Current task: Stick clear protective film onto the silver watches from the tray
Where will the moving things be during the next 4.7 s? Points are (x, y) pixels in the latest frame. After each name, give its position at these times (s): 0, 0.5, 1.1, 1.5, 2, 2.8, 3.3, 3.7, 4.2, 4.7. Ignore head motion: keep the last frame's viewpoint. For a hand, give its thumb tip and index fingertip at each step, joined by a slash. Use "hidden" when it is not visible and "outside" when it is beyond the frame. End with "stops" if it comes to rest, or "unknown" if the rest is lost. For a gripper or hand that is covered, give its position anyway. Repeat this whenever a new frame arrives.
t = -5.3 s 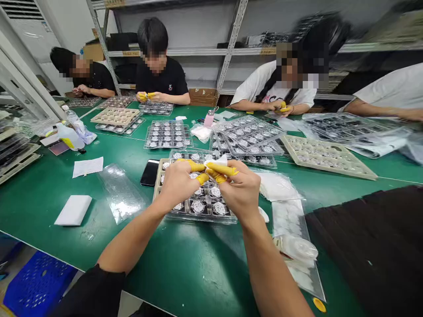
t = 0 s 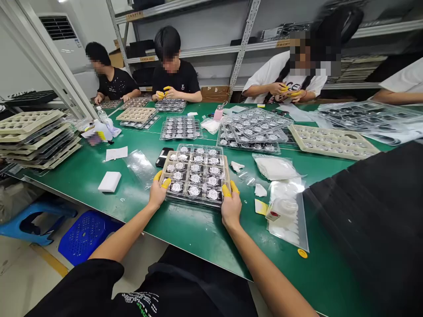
stack of watch trays: (196, 175) (199, 171) (200, 170) (196, 167) (188, 162) (196, 156) (195, 155) (193, 157) (197, 160) (199, 160)
silver watch: (213, 195) (218, 188) (208, 190) (192, 186) hidden hidden hidden (218, 164) (223, 171) (223, 172)
black smartphone: (163, 158) (163, 158) (157, 157) (145, 154) stops
small translucent pump bottle: (282, 210) (282, 210) (282, 210) (282, 210) (282, 210) (240, 152) stops
left hand: (168, 180)/(161, 173) (175, 177)/(169, 169) (159, 164)/(153, 157) (147, 180)/(143, 172) (182, 191)/(164, 169) (172, 165)/(166, 151) (171, 154)/(169, 151) (167, 156)/(168, 153) (171, 155)/(172, 153) (164, 154)/(165, 152)
right hand: (224, 189)/(227, 183) (229, 181)/(232, 176) (219, 187)/(228, 186) (201, 187)/(216, 185) (257, 220)/(277, 215) (233, 155)/(243, 150) (225, 157)/(222, 159) (223, 163)/(219, 161) (228, 174)/(225, 172) (264, 193)/(274, 194)

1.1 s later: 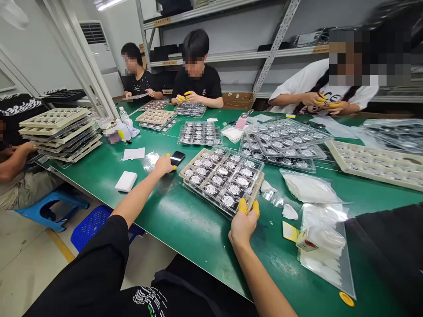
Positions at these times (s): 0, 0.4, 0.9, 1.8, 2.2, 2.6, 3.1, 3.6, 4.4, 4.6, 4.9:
stack of watch trays: (222, 179) (219, 175) (213, 169) (220, 162) (218, 162) (215, 164) (220, 167) (222, 168) (226, 167) stops
silver watch: (229, 202) (211, 195) hidden hidden hidden (242, 174) (248, 182) (249, 184) (253, 182) stops
black smartphone: (176, 159) (164, 155) stops
small translucent pump bottle: (322, 240) (322, 240) (322, 240) (271, 164) stops
small sheet of round protective films: hidden hidden hidden hidden hidden hidden hidden hidden (339, 255) (336, 250) (260, 251)
left hand: (177, 167)/(171, 159) (163, 181)/(160, 173) (201, 198)/(183, 173) (192, 170)/(186, 154) (191, 158)/(189, 154) (187, 159)/(187, 156) (190, 159)/(191, 156) (183, 157)/(184, 155) (209, 178)/(206, 173) (253, 231)/(254, 221) (290, 239)/(286, 214)
right hand: (243, 200)/(252, 200) (222, 197)/(239, 197) (294, 248)/(320, 245) (261, 166)/(273, 162) (252, 168)/(247, 169) (249, 174)/(244, 171) (254, 187)/(250, 183) (299, 215)/(311, 218) (359, 254)/(361, 253) (370, 257)/(379, 256) (284, 281)/(283, 265)

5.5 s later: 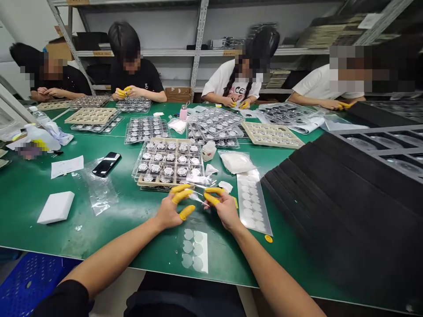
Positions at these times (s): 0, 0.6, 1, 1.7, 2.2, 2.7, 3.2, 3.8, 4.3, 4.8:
silver watch: (196, 172) (196, 172) (196, 172) (197, 174) (191, 191) (188, 194) (184, 191) (183, 200) (185, 200) (188, 197)
small folded white wipe: (226, 187) (226, 187) (226, 187) (226, 187) (226, 187) (226, 187) (208, 192) (186, 200) (189, 201) (199, 194)
left hand: (192, 208)/(193, 193) (190, 204)/(191, 192) (197, 223)/(204, 211) (193, 197)/(194, 198) (193, 206)/(188, 184) (192, 205)/(191, 190) (190, 200)/(185, 184) (193, 209)/(191, 193) stops
right hand: (205, 196)/(206, 191) (207, 197)/(207, 197) (202, 201)/(203, 196) (195, 174)/(200, 173) (190, 194)/(195, 185) (189, 195)/(190, 193) (210, 190)/(215, 187) (191, 195)/(188, 195) (191, 195)/(190, 195) (198, 190)/(198, 193)

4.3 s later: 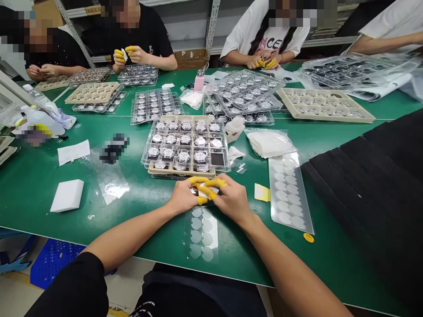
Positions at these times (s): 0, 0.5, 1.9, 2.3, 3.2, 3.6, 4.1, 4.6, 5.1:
silver watch: (202, 190) (206, 186) (215, 208) (218, 210) (206, 189) (207, 189) (213, 204) (225, 211) (228, 211)
small folded white wipe: (207, 191) (219, 184) hidden hidden (236, 177) stops
small sheet of round protective films: (202, 233) (202, 233) (202, 233) (202, 233) (202, 233) (202, 233) (202, 233) (189, 225) (196, 234)
clear round protective film: hidden hidden hidden (222, 186) (210, 188) (253, 170) (215, 188) (239, 170) (242, 169)
left hand: (209, 200)/(208, 181) (209, 198)/(207, 180) (211, 215)/(222, 208) (217, 217)/(223, 203) (210, 200)/(208, 182) (211, 200)/(208, 182) (215, 201)/(210, 188) (205, 200)/(202, 195) (225, 216)/(222, 205)
right hand: (209, 184)/(208, 184) (218, 179)/(218, 182) (220, 190)/(221, 192) (226, 181)/(227, 179) (213, 187)/(215, 186) (255, 168)/(257, 167) (222, 191)/(222, 189) (242, 174)/(244, 171) (246, 174)/(248, 170)

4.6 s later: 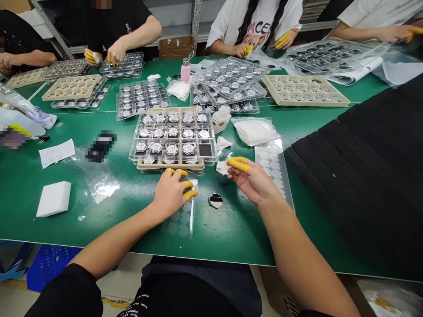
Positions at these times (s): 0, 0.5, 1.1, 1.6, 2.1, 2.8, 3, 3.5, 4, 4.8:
silver watch: (215, 201) (218, 200) (191, 182) (195, 180) (192, 178) (192, 179) stops
small folded white wipe: (223, 167) (223, 167) (223, 167) (223, 167) (223, 167) (222, 170) (219, 170) (198, 181) (196, 180) (218, 169)
small sheet of round protective films: (180, 217) (188, 224) stops
clear round protective film: (226, 160) (228, 159) (218, 167) (202, 176) (201, 178) hidden hidden hidden hidden hidden
left hand: (196, 192)/(193, 187) (215, 206)/(212, 195) (202, 197)/(189, 184) (201, 190)/(198, 177) (199, 190)/(194, 173) (198, 190)/(192, 173) (197, 191)/(192, 174) stops
right hand: (228, 164)/(231, 161) (232, 163)/(235, 160) (221, 169)/(221, 166) (207, 176)/(208, 175) (207, 177)/(208, 176) (219, 165)/(222, 164) (215, 167)/(219, 168) (199, 182)/(200, 182) (200, 183)/(199, 183) (223, 174)/(229, 171)

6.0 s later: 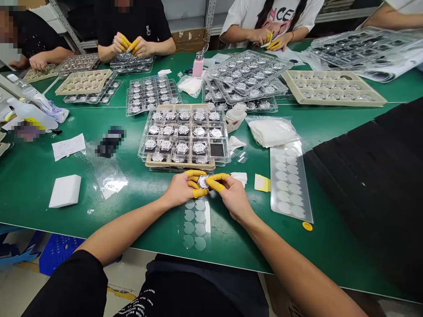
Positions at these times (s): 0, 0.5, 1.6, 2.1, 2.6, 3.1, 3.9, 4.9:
small yellow scraper card: (262, 183) (262, 183) (262, 183) (262, 183) hidden hidden (228, 175) (207, 181)
right hand: (206, 181)/(208, 181) (206, 180)/(207, 181) (206, 181)/(209, 181) (205, 181)/(208, 180) (245, 165)/(246, 162) unknown

